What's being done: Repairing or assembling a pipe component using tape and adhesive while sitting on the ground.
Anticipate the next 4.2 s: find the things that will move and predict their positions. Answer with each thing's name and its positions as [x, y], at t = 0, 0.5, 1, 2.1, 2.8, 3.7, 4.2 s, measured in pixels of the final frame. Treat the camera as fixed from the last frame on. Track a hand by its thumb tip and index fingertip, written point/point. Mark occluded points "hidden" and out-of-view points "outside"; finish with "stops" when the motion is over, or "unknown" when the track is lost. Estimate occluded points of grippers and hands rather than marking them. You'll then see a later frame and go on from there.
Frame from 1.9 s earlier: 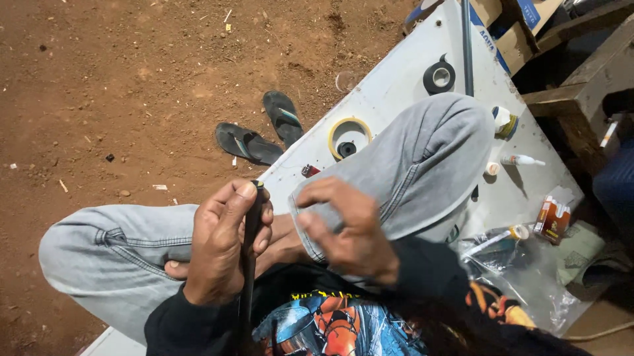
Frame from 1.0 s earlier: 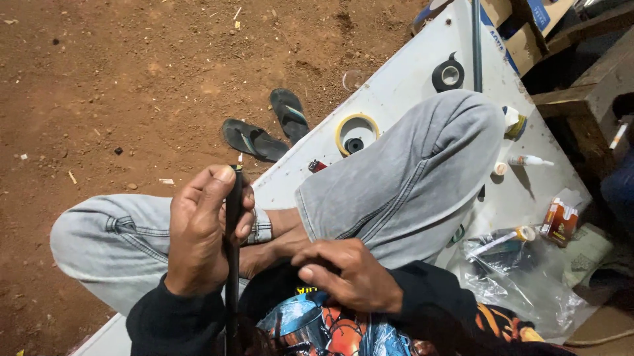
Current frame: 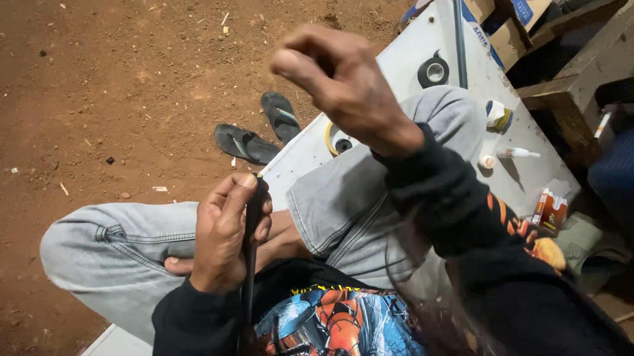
black pipe: [249, 259] [263, 263] [261, 261] [212, 262] [205, 264] [210, 263] [210, 263]
left hand: [247, 180]/[257, 195] [266, 192]/[279, 204] [262, 193]/[274, 210] [199, 181]/[218, 198] [185, 182]/[208, 195] [197, 182]/[213, 202] [197, 180]/[213, 198]
right hand: [277, 59]/[283, 73] [201, 92]/[202, 103] [197, 143]/[204, 140] [321, 161]/[328, 161] [323, 168]/[323, 149] [232, 194]/[235, 187] [265, 169]/[267, 158]

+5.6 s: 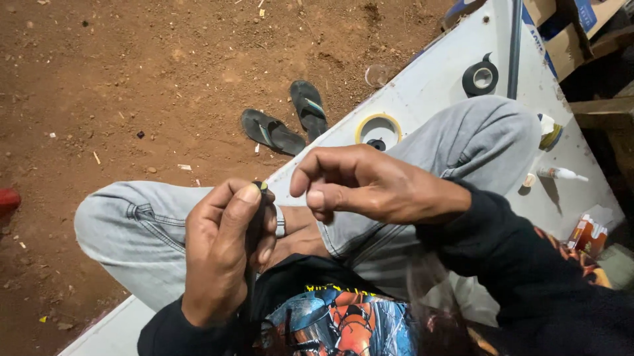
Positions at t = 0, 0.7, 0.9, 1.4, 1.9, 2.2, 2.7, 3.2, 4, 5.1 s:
thin white thread: [287, 199] [325, 221] [305, 215] [295, 210] [293, 205] stops
left hand: [249, 190]/[261, 211] [255, 193]/[270, 208] [254, 192]/[267, 210] [257, 196]/[274, 213] [254, 194]/[276, 212] [259, 198]/[281, 213] [260, 198]/[288, 213] [258, 195]/[290, 214] [271, 208]/[295, 211] [266, 200]/[283, 205]
right hand: [307, 196]/[297, 198] [357, 236]/[347, 227] [358, 238]/[350, 229] [347, 224]/[348, 219] [333, 225]/[341, 217] [325, 220]/[335, 210] [322, 219]/[332, 208] [320, 218]/[331, 207] [319, 221]/[327, 211] [311, 232]/[322, 217]

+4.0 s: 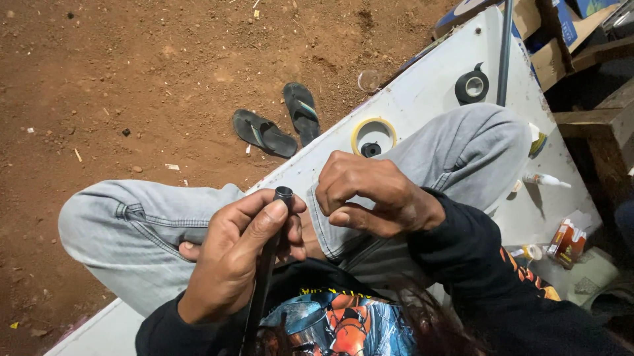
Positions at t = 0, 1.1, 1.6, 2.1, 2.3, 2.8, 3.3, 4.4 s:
left hand: [279, 207]/[301, 211] [274, 199]/[289, 205] [276, 200]/[295, 212] [280, 202]/[300, 208] [280, 202]/[298, 211] [280, 200]/[298, 212] [279, 201]/[300, 212] [282, 207]/[296, 208]
right hand: [329, 220]/[337, 211] [321, 231]/[332, 216] [318, 230]/[329, 214] [318, 227]/[326, 214] [318, 227]/[326, 214] [316, 231]/[327, 216] stops

